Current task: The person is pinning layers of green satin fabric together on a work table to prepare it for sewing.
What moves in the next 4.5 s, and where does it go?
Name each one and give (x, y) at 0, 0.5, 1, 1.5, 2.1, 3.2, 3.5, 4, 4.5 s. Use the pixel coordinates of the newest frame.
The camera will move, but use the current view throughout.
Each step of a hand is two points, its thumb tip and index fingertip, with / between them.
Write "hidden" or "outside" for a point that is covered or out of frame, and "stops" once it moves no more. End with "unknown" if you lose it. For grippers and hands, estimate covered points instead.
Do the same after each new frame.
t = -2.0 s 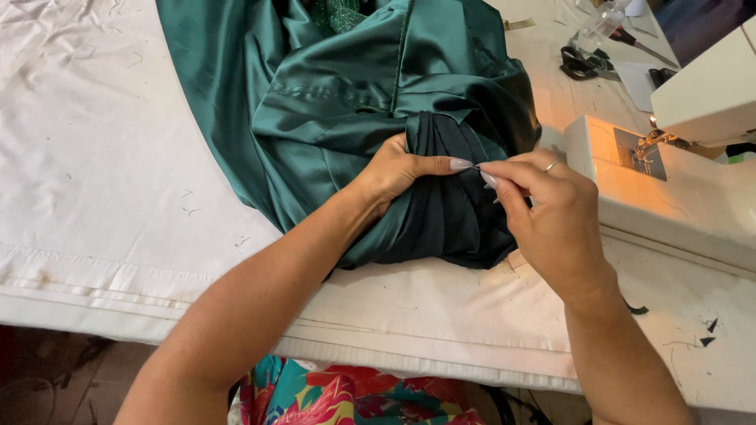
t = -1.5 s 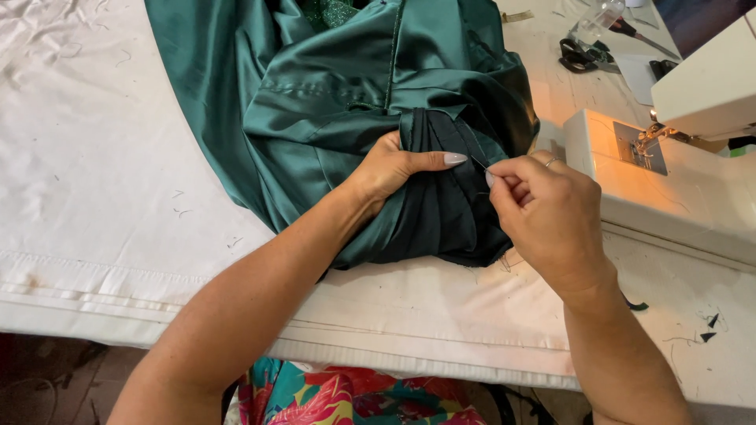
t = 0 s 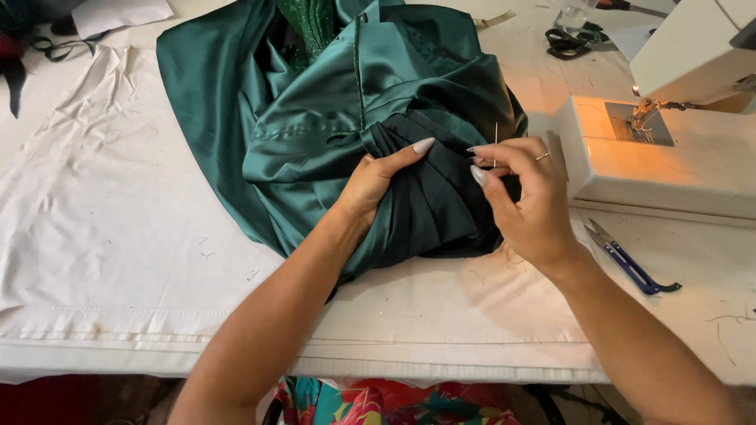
threaded hand-sewing needle: (495, 145) (493, 130) (489, 133) hidden hidden hidden hidden (446, 172) (453, 156)
left hand: (443, 141)/(434, 141) (448, 129)/(438, 123) (452, 145)/(437, 135) (444, 152)/(426, 138) (443, 154)/(440, 136) (449, 171)/(443, 155) (445, 170)/(441, 158) (438, 174)/(442, 160) (448, 160)/(441, 149)
right hand: (487, 163)/(481, 147) (472, 153)/(480, 142) (466, 169)/(474, 144) (451, 169)/(476, 140) (510, 160)/(543, 160) (471, 166)/(477, 177) (495, 167)/(493, 166) (478, 184)/(459, 167) (469, 150)/(471, 148)

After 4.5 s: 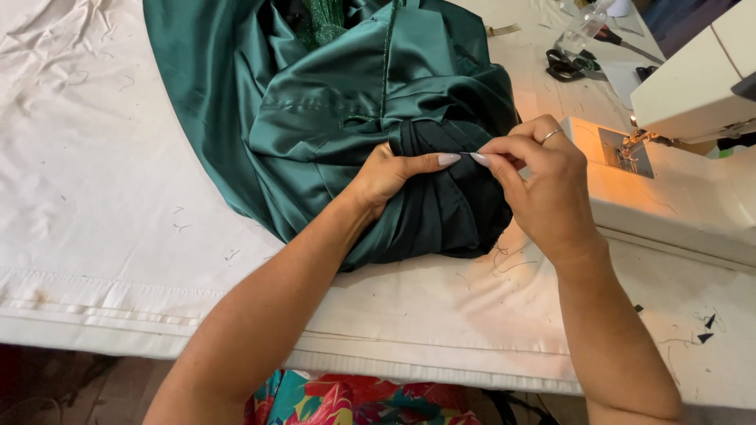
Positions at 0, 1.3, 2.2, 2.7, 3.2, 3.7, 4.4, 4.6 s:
left hand: (466, 157)/(455, 145) (452, 159)/(453, 151) (452, 160)/(453, 151) (452, 164)/(445, 147) (450, 165)/(444, 147) (451, 165)/(445, 145) (468, 161)/(456, 145) (471, 161)/(459, 148)
right hand: (486, 150)/(487, 149) (479, 163)/(477, 159) (482, 160)/(477, 156) (477, 162)/(475, 153) (469, 162)/(468, 152) (468, 162)/(468, 153) (487, 162)/(497, 141) (479, 161)/(474, 139)

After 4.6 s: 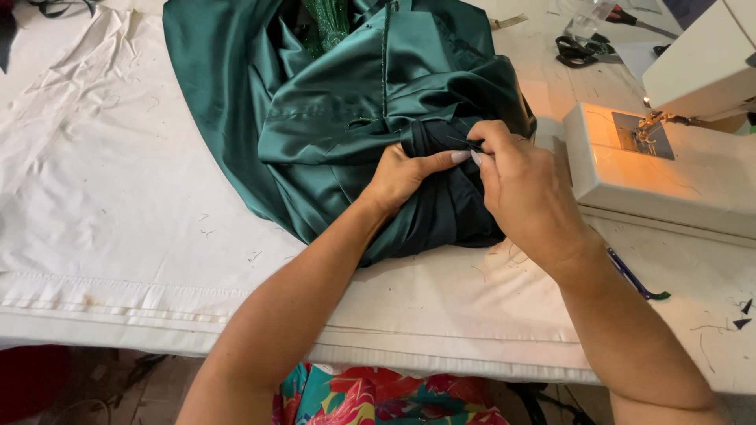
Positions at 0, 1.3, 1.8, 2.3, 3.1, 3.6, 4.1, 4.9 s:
threaded hand-sewing needle: (463, 141) hidden hidden hidden (471, 158) stops

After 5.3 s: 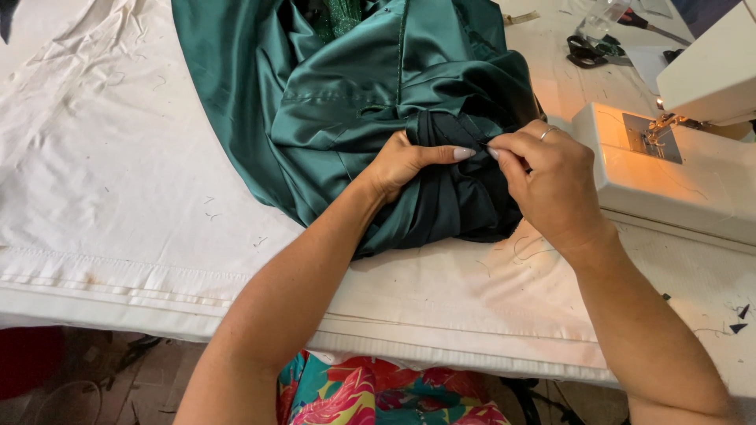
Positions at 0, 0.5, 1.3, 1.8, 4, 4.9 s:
threaded hand-sewing needle: (484, 145) (484, 144) (482, 144) (472, 139) hidden (474, 159)

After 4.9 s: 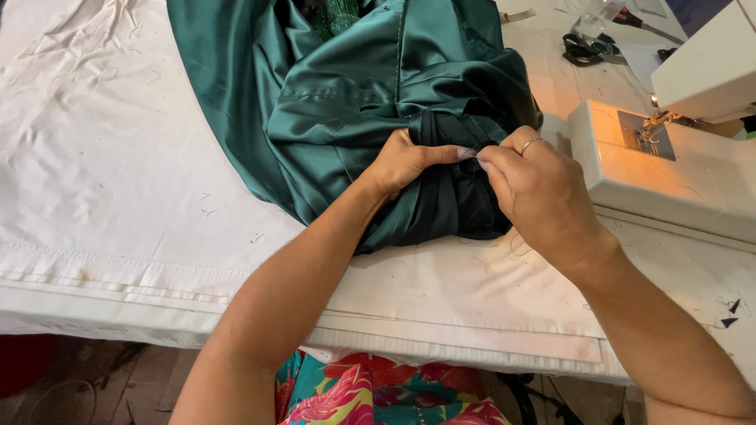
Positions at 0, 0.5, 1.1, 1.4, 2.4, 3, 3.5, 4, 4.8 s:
threaded hand-sewing needle: (472, 155) (455, 240) (467, 245) (483, 235) hidden hidden hidden hidden hidden
left hand: (473, 156)/(472, 143) (479, 152)/(470, 139) (483, 153)/(473, 140) (478, 159)/(471, 144) (471, 158)/(468, 144) (480, 157)/(469, 143) (477, 154)/(471, 139) (475, 124)/(465, 126) (473, 134)/(463, 127)
right hand: (489, 158)/(483, 155) (464, 238)/(458, 238) (478, 247)/(472, 251) (501, 243)/(485, 243) (659, 236)/(647, 227) unknown

